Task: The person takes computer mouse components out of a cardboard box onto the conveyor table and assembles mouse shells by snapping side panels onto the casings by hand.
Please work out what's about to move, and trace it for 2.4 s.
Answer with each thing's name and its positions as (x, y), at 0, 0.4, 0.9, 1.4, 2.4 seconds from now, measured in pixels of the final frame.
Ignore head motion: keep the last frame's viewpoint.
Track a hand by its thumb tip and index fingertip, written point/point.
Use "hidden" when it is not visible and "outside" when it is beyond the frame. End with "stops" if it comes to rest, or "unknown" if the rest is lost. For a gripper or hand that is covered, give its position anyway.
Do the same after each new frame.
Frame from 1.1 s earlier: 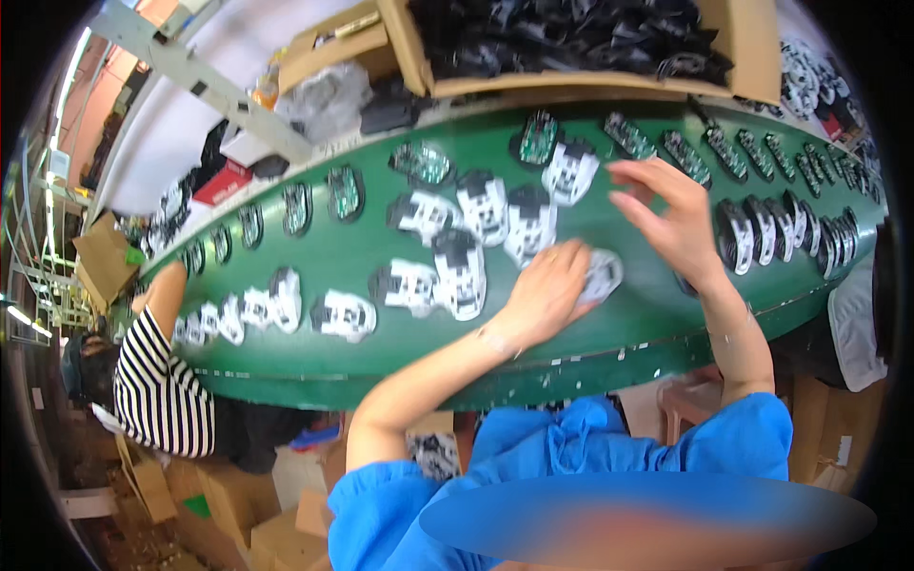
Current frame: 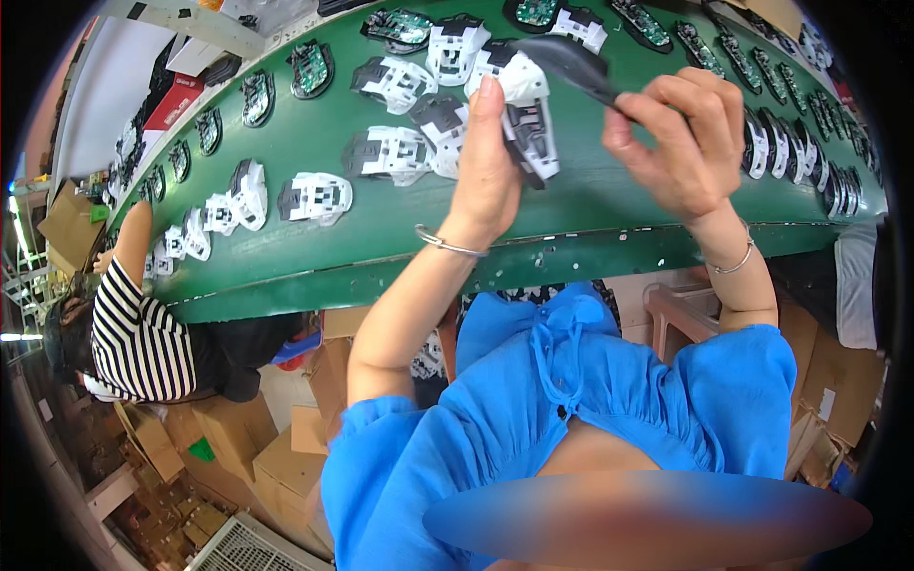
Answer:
white and black mouse casing: (527, 126) (527, 162) (533, 146) (520, 147) (541, 180)
black mouse side panel: (568, 67) (543, 141) (568, 122) (548, 133) (580, 186)
left hand: (477, 76)/(539, 85) (519, 115)/(515, 107) (479, 113)/(531, 107) (534, 136)/(518, 109) (563, 214)/(531, 138)
right hand: (629, 109)/(626, 94) (566, 171)/(577, 139) (584, 125)/(587, 125) (556, 147)/(589, 162) (579, 157)/(549, 119)

